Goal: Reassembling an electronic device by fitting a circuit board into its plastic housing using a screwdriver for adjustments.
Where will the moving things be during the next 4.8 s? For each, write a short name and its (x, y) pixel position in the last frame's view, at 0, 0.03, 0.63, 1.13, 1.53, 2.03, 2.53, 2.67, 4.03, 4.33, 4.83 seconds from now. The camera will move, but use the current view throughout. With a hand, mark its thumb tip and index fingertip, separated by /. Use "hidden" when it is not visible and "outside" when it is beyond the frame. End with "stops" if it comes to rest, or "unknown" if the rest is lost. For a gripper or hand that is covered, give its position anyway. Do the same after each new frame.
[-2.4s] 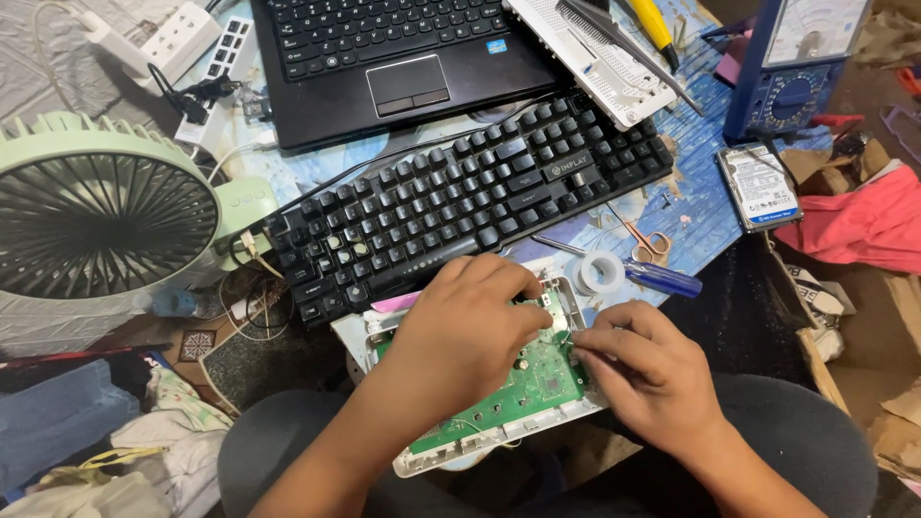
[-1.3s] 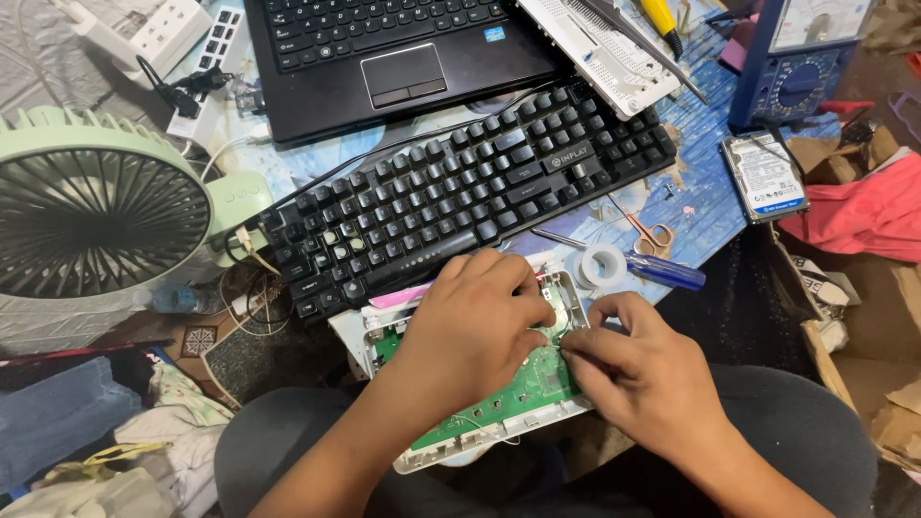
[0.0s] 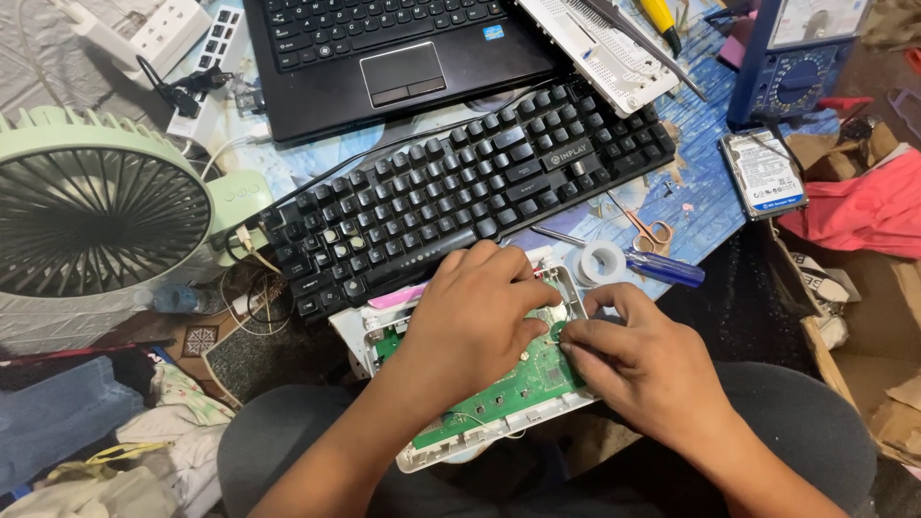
left hand: (545, 329)/(554, 305) (544, 330)/(554, 305) (552, 340)/(553, 307) (545, 329)/(549, 304) (546, 330)/(546, 311) (533, 338)/(542, 343) (546, 354)/(532, 345) (548, 350)/(530, 346) (543, 373)/(536, 348) (543, 369)/(531, 349) (541, 366)/(529, 355)
right hand: (575, 353)/(563, 341) (574, 353)/(562, 342) (574, 352)/(563, 341) (580, 341)/(588, 337) (589, 341)/(571, 341) (586, 342)/(566, 337) (586, 345)/(565, 339) stops

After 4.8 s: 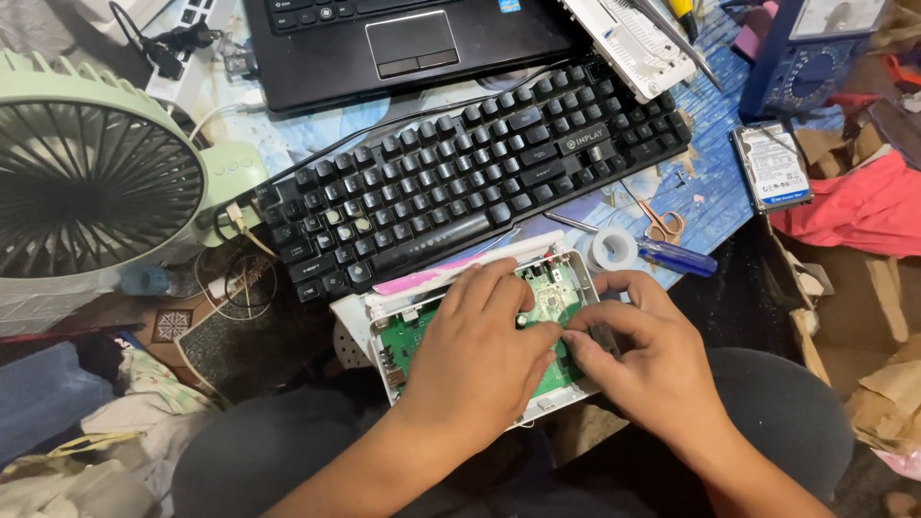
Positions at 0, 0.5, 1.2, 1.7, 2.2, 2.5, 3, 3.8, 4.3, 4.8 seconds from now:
left hand: (553, 354)/(540, 342) (551, 346)/(532, 340) (539, 355)/(529, 335) (535, 353)/(523, 338) (533, 357)/(523, 345) (533, 351)/(522, 344) (533, 350)/(522, 347) (535, 348)/(550, 330) (542, 343)/(542, 337) (542, 345)/(542, 337)
right hand: (575, 340)/(572, 332) (573, 337)/(573, 332) (570, 332)/(580, 328) (568, 333)/(577, 328) (567, 331)/(580, 327) (568, 333)/(585, 326) (566, 334)/(591, 324) (585, 334)/(574, 315) (584, 326)/(570, 309) (574, 321)/(581, 309)

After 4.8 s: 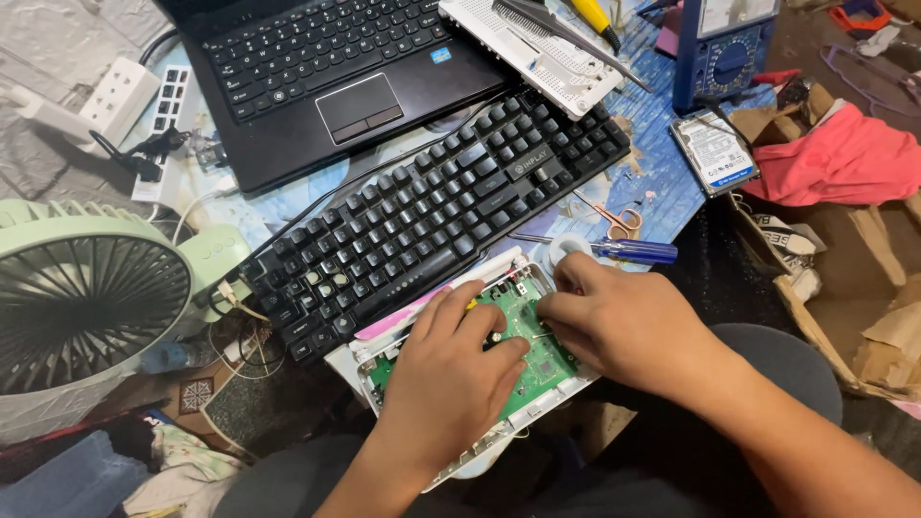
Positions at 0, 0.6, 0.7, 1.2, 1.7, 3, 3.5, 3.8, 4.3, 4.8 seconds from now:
left hand: (521, 360)/(520, 352) (536, 364)/(525, 349) (546, 356)/(530, 344) (562, 333)/(536, 325) (553, 320)/(537, 330) (524, 332)/(531, 339) (541, 354)/(528, 353) (539, 355)/(525, 352) (554, 364)/(540, 339) (549, 339)/(540, 345)
right hand: (552, 330)/(557, 318) (585, 298)/(564, 285) (599, 297)/(580, 266) (577, 345)/(566, 294) (574, 344)/(564, 303) (578, 341)/(552, 326) stops

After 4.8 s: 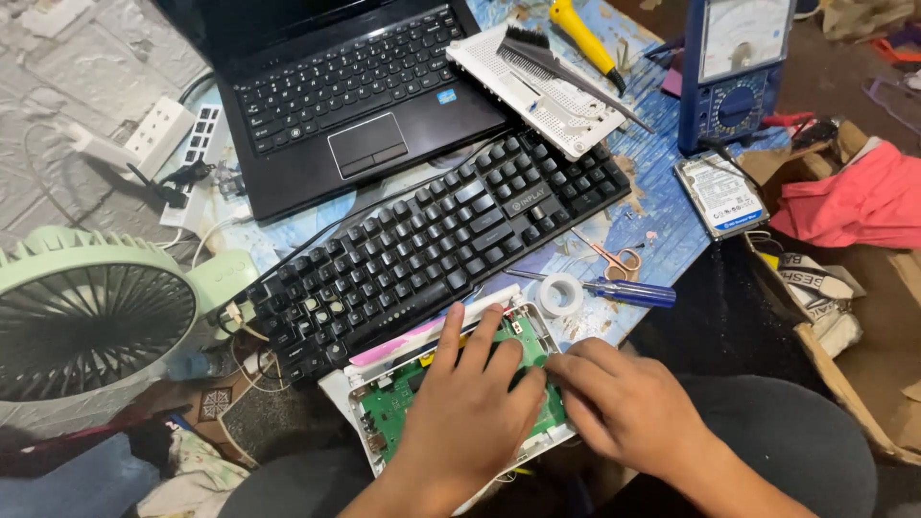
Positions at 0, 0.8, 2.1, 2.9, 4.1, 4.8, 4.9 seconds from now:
left hand: (534, 381)/(526, 386) (528, 384)/(527, 387) (536, 392)/(525, 374) (537, 389)/(527, 375) (542, 388)/(536, 390) (545, 408)/(530, 372) (546, 404)/(527, 376)
right hand: (565, 389)/(548, 364) (565, 380)/(563, 337) (561, 388)/(543, 370) (562, 387)/(542, 370) (570, 374)/(552, 364) (573, 363)/(560, 350) (572, 363)/(559, 351)

